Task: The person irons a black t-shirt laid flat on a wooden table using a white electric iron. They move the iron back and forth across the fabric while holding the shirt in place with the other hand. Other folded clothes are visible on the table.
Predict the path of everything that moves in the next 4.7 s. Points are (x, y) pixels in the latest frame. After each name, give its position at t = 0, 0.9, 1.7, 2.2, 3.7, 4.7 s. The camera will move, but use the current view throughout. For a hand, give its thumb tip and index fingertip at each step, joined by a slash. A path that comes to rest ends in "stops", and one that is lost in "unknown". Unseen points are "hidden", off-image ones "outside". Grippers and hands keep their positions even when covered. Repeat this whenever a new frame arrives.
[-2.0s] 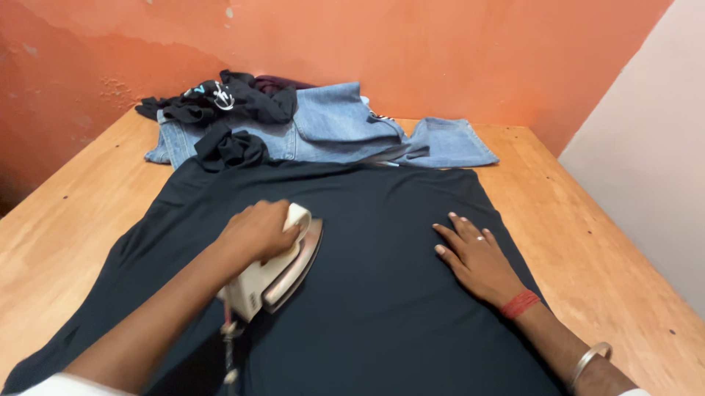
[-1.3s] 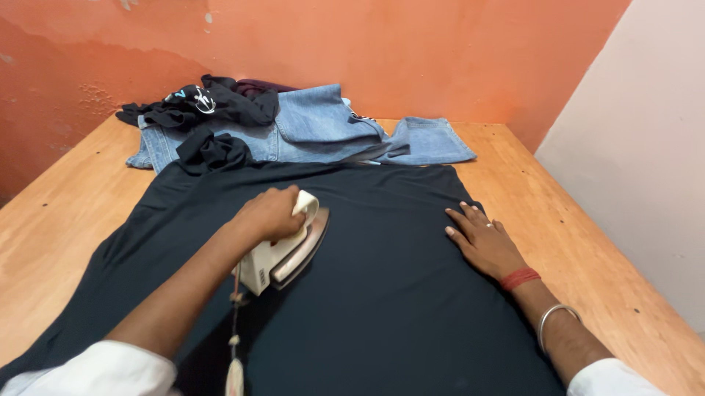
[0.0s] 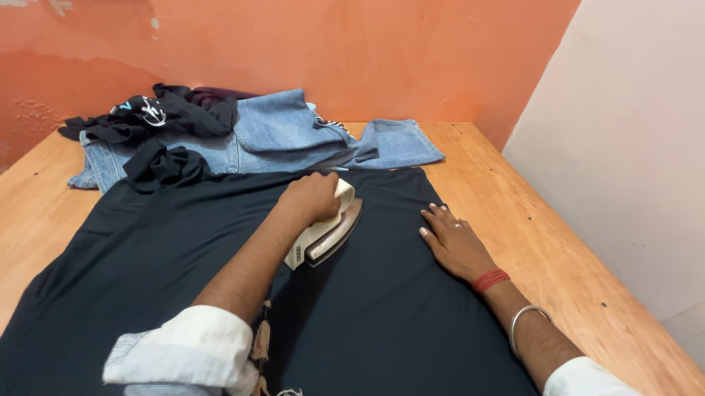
white electric iron: (326, 227) (364, 205) (382, 201) (369, 224) (442, 389) (279, 395)
left hand: (331, 201)/(329, 188) (366, 186)/(365, 175) (389, 184)/(384, 173) (380, 201)/(379, 189) (466, 391)/(470, 366) (285, 383)/(259, 358)
right hand: (424, 231)/(425, 210) (429, 227)/(436, 208) (425, 227)/(431, 201) (433, 222)/(436, 208) (432, 227)/(440, 207) (401, 246)/(402, 223)

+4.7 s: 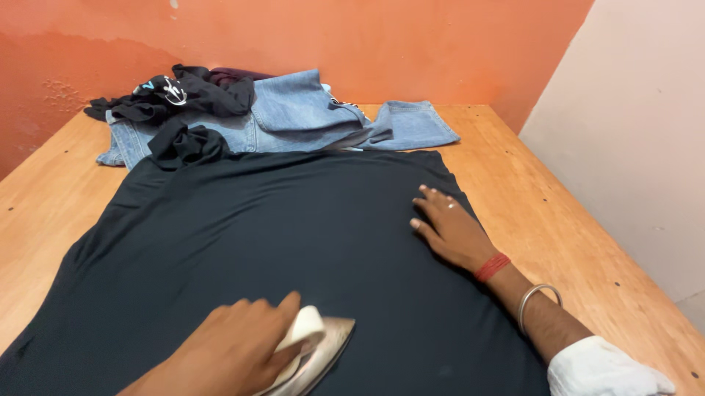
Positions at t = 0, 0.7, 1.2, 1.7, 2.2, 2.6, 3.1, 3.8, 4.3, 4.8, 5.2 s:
white electric iron: (300, 358) (312, 284) (184, 339) (192, 243) (194, 245) (201, 295) (255, 226) (292, 264) (338, 200) (333, 238) (350, 220)
left hand: (305, 346)/(280, 323) (350, 242)/(324, 238) (209, 275)/(183, 280) (200, 204)/(188, 203) (202, 204)/(184, 197) (218, 242)/(200, 241) (261, 193)/(251, 185) (303, 228)/(296, 218) (344, 179)/(340, 165) (337, 214)/(341, 196) (361, 196)/(355, 182)
right hand: (415, 224)/(417, 201) (411, 229)/(410, 208) (410, 229)/(408, 206) (408, 228)/(408, 207) (410, 230)/(408, 209) (412, 228)/(409, 207) (412, 225)/(411, 206) (419, 220)/(424, 202) (425, 215)/(438, 195) stops

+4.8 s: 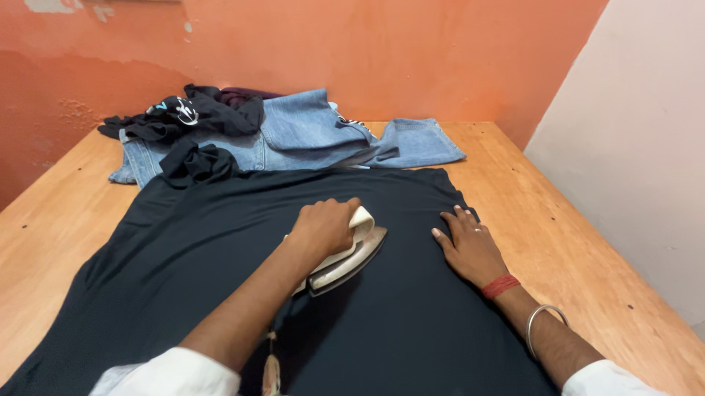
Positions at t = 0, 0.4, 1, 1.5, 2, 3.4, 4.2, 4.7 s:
white electric iron: (342, 254) (359, 235) (372, 224) (351, 281) (398, 266) (379, 369) (449, 390) (348, 392)
left hand: (346, 230)/(350, 211) (370, 212)/(364, 198) (377, 203)/(376, 187) (363, 260)/(374, 244) (427, 252)/(419, 238) (415, 368)/(383, 344) outside/(450, 381) (329, 393)/(339, 369)

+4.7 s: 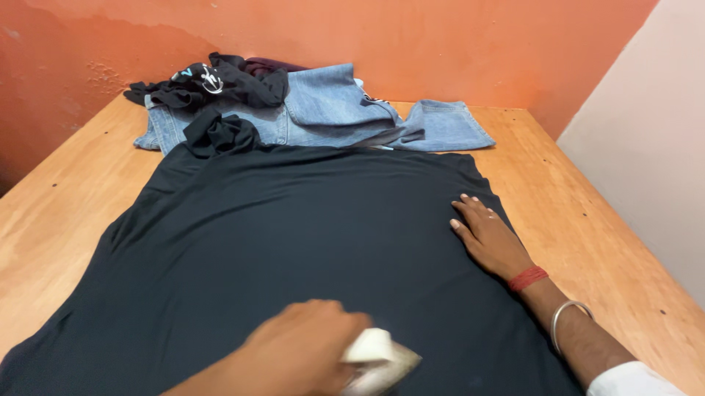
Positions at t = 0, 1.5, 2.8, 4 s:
white electric iron: (361, 371) (201, 349) (204, 272) (243, 237)
left hand: (343, 370)/(354, 347) (215, 298)/(200, 299) (211, 229)/(202, 225) (250, 205)/(240, 202)

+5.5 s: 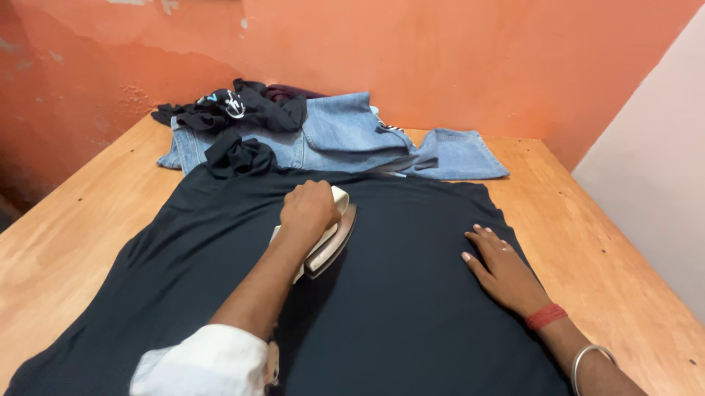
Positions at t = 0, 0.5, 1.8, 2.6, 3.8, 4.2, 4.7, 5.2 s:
white electric iron: (322, 235) (329, 218) (369, 216) (373, 247) (392, 261) (417, 219) (412, 239) (392, 292)
left hand: (332, 212)/(324, 202) (335, 193)/(329, 185) (383, 192)/(374, 183) (395, 226)/(381, 214) (411, 237)/(400, 223) (432, 200)/(424, 189) (432, 222)/(424, 207) (410, 268)/(411, 253)
right hand: (467, 257)/(470, 234) (469, 260)/(471, 237) (471, 259)/(474, 237) (467, 258)/(471, 236) (480, 249)/(493, 230) stops

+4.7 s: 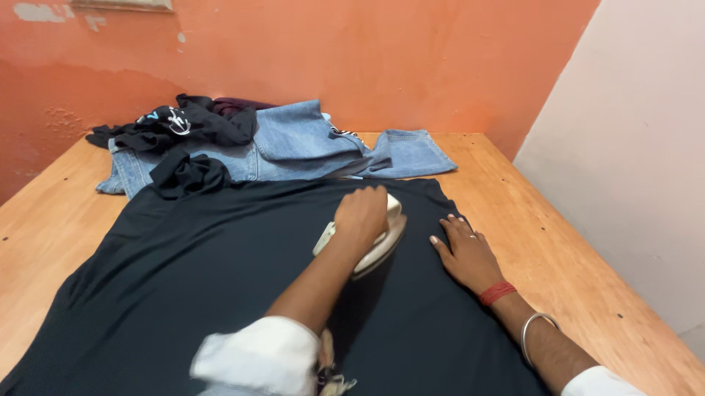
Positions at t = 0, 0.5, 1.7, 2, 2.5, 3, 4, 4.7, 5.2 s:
white electric iron: (369, 236) (353, 289) (372, 360) (440, 332) (414, 391) outside hidden (324, 376) (350, 330)
left hand: (386, 218)/(377, 205) (367, 264)/(367, 249) (404, 353)/(389, 332) (468, 326)/(458, 302) (451, 386)/(432, 356) outside outside (375, 340)/(342, 325) (398, 297)/(370, 287)

